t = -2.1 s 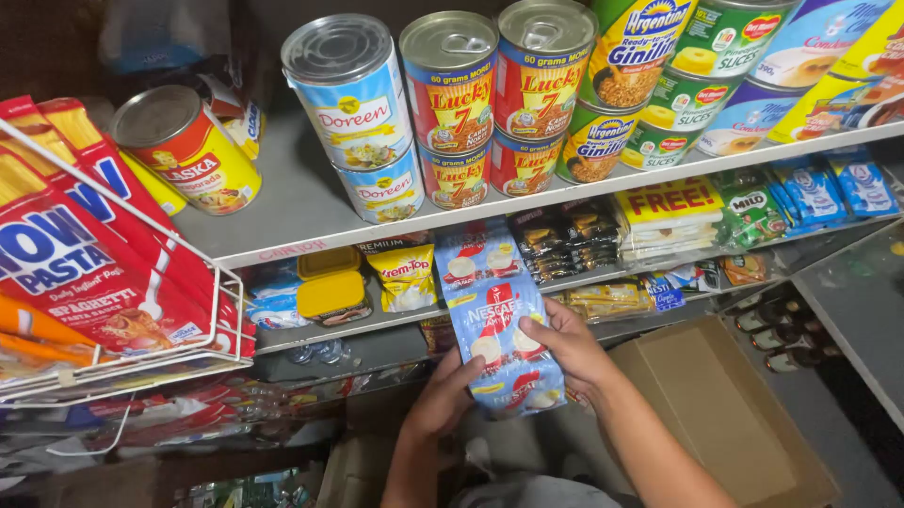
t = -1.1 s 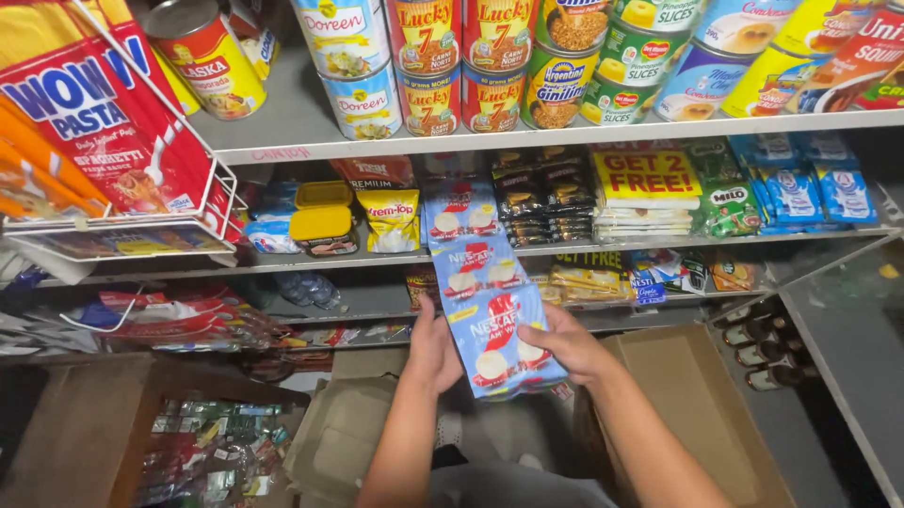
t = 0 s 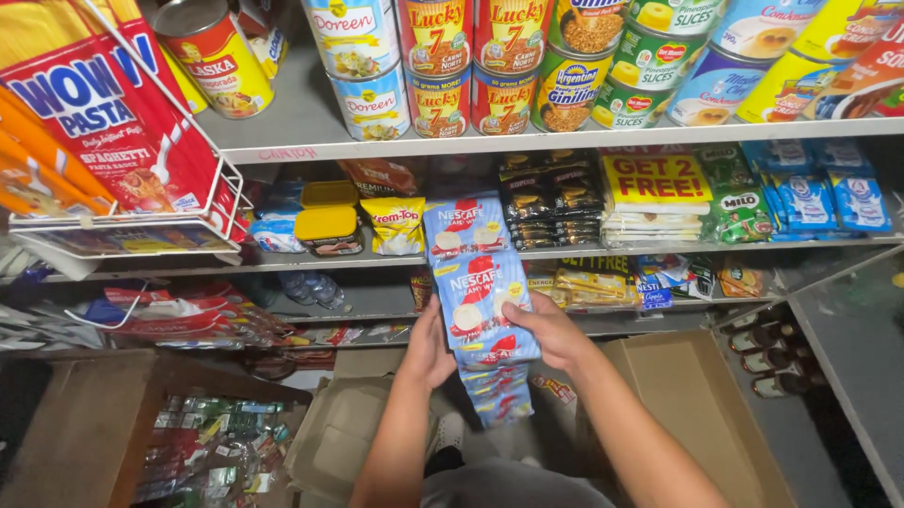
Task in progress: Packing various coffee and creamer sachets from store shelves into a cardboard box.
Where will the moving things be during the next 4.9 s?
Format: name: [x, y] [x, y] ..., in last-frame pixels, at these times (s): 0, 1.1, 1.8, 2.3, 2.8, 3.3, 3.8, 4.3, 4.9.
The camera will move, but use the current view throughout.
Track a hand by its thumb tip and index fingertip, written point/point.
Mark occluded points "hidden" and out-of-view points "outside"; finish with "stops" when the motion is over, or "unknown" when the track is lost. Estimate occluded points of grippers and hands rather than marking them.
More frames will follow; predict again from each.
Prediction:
light blue Nescafe Creamy White sachet strip: [480, 303] [542, 361] [604, 385] [685, 392] [714, 409] [835, 424] [820, 385] [831, 382] outside
left hand: [434, 293]/[474, 287] [533, 399]/[547, 376] [576, 343]/[588, 331] [661, 438]/[675, 427] [711, 348]/[714, 360] [789, 443]/[824, 433] [764, 416]/[789, 417] [779, 406]/[785, 397] [871, 425]/[872, 414]
right hand: [506, 307]/[491, 299] [565, 336]/[541, 317] [673, 399]/[612, 394] [715, 395]/[690, 375] [732, 474]/[712, 424] outside/[832, 353] [892, 385]/[874, 365] outside outside

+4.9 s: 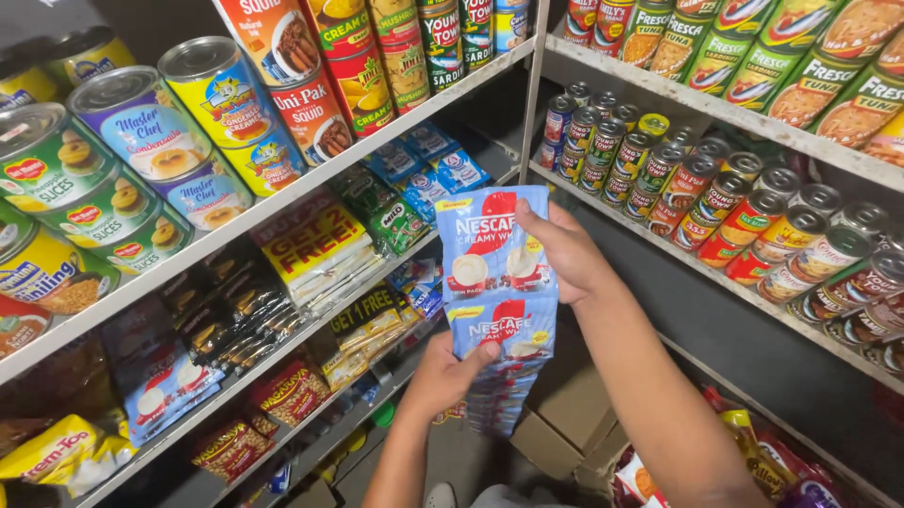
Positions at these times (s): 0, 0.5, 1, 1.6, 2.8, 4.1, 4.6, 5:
light blue Nescafe Creamy White sachet strip: [499, 299] [506, 293] [517, 308] [501, 315] [507, 339] [512, 331] [508, 337] [501, 354]
left hand: [496, 347]/[503, 333] [505, 343]/[510, 333] [513, 326]/[517, 328] [467, 259]/[479, 254] [488, 280]/[508, 280] [506, 289]/[516, 286] [463, 340]/[498, 323] [487, 340]/[497, 329]
right hand: [523, 205]/[502, 204] [515, 207]/[501, 191] [536, 186]/[492, 214] [518, 338]/[499, 318] [582, 311]/[510, 301] [530, 352]/[517, 315] [527, 315]/[522, 300] [556, 278]/[512, 290]

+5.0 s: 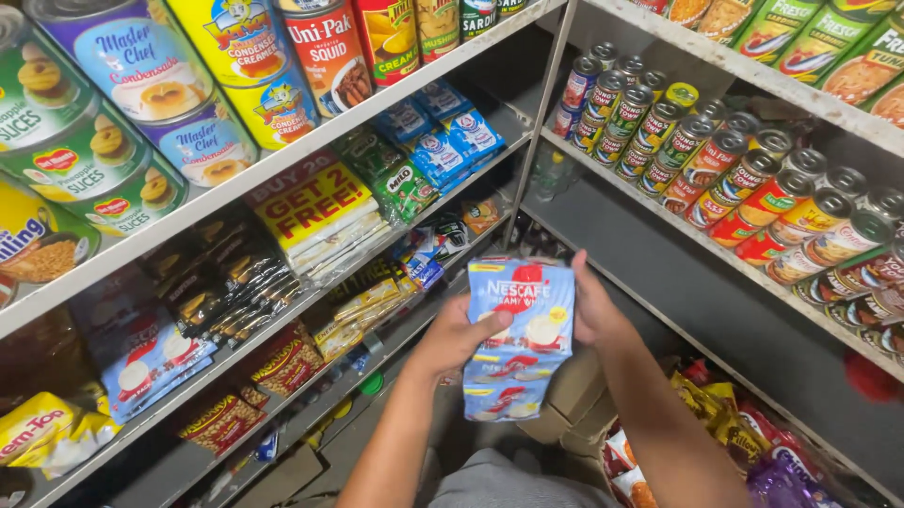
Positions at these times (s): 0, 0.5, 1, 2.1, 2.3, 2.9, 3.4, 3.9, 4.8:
light blue Nescafe Creamy White sachet strip: [517, 333] [530, 343] [522, 333] [518, 285] [518, 282] [498, 323] [491, 330] [498, 343] [530, 345]
left hand: [507, 319]/[515, 307] [481, 271]/[504, 277] [465, 342]/[497, 326] [500, 336]/[483, 291] [498, 314]/[494, 287] [494, 308]/[493, 296] [481, 359]/[462, 330] [461, 354]/[431, 326] [524, 347]/[505, 312]
right hand: [575, 254]/[525, 265] [556, 320]/[541, 307] [544, 316]/[531, 311] [553, 220]/[536, 216] [554, 198]/[539, 201] [513, 342]/[480, 391] [546, 298]/[495, 303] [520, 351]/[504, 316] [547, 353]/[540, 327]

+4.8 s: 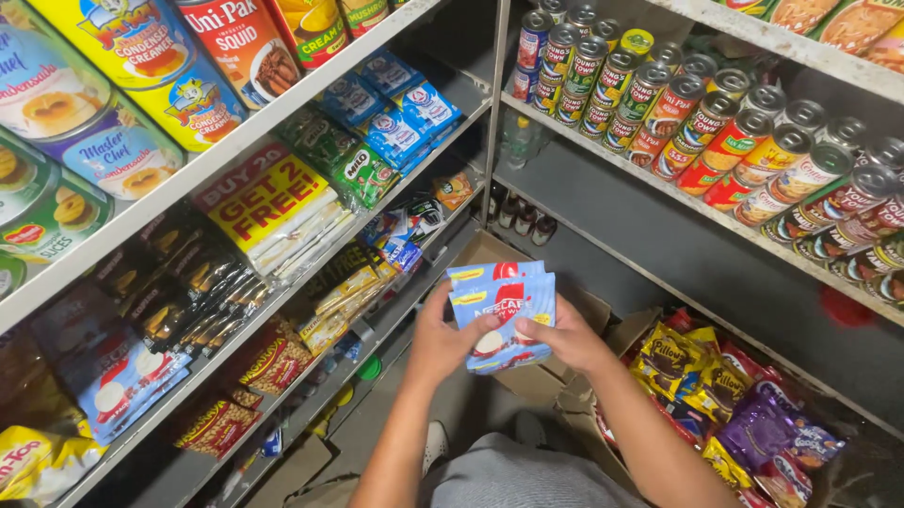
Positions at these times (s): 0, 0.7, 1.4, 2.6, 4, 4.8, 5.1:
light blue Nescafe Creamy White sachet strip: [503, 316] [521, 305] [528, 276] [507, 314] [505, 286] [481, 289] [481, 289]
left hand: [494, 320]/[473, 286] [512, 291]/[492, 263] [449, 299]/[465, 313] [498, 306]/[489, 278] [504, 315]/[493, 307] [490, 300]/[481, 296] [512, 315]/[499, 301]
right hand: [521, 322]/[513, 297] [534, 294]/[544, 271] [543, 270]/[545, 226] [516, 296]/[520, 278] [527, 296]/[534, 290] [508, 285]/[507, 282] [517, 283]/[503, 281]

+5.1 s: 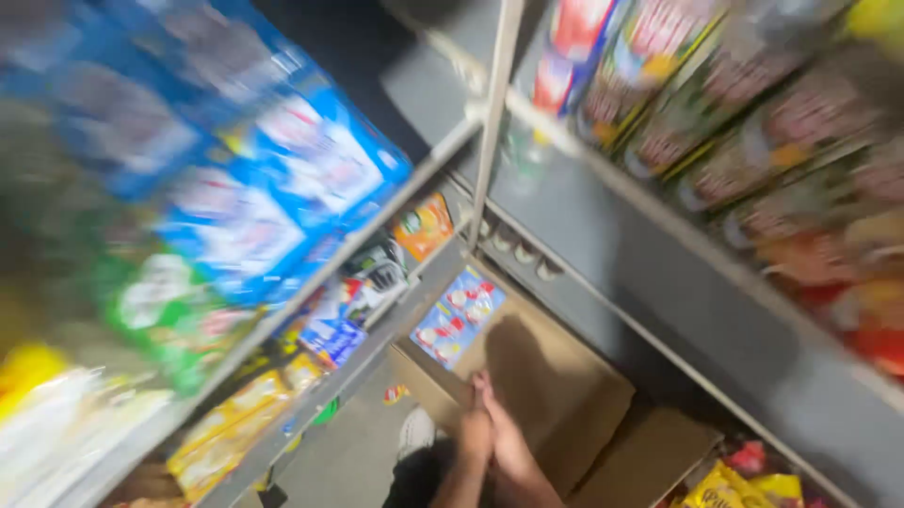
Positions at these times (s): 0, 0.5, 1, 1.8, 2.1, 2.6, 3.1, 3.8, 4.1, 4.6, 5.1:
left hand: [488, 406]/[474, 380] outside outside/[413, 442] outside outside outside outside outside outside outside outside
right hand: [493, 391]/[476, 375] [574, 420]/[529, 389] outside outside outside outside outside outside outside outside outside

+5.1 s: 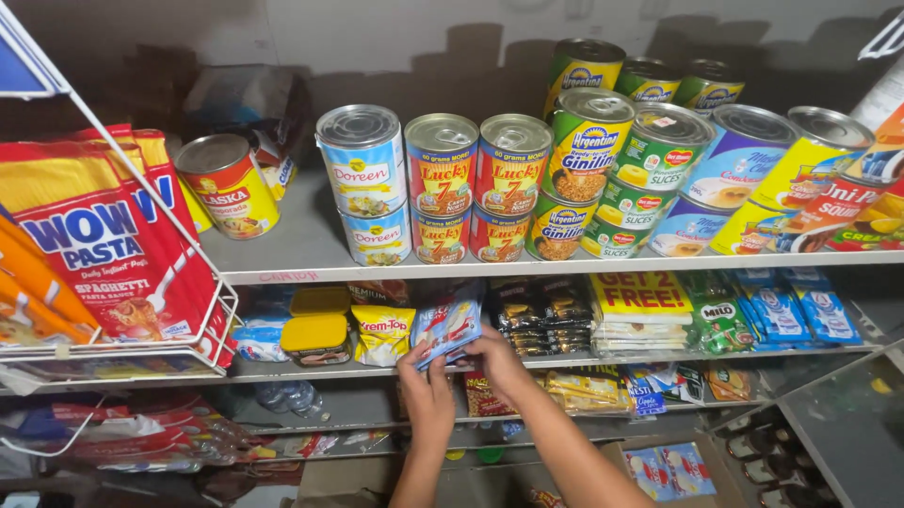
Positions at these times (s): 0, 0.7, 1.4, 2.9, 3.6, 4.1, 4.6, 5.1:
light blue Nescafe Creamy White sachet strip: [446, 325] [475, 359] [601, 453] outside outside outside outside outside
left hand: [437, 359]/[421, 345] [445, 388]/[441, 369] [643, 466]/[640, 437] outside outside outside outside outside
right hand: [469, 342]/[454, 330] [514, 364]/[522, 351] outside/[722, 462] outside outside outside outside outside

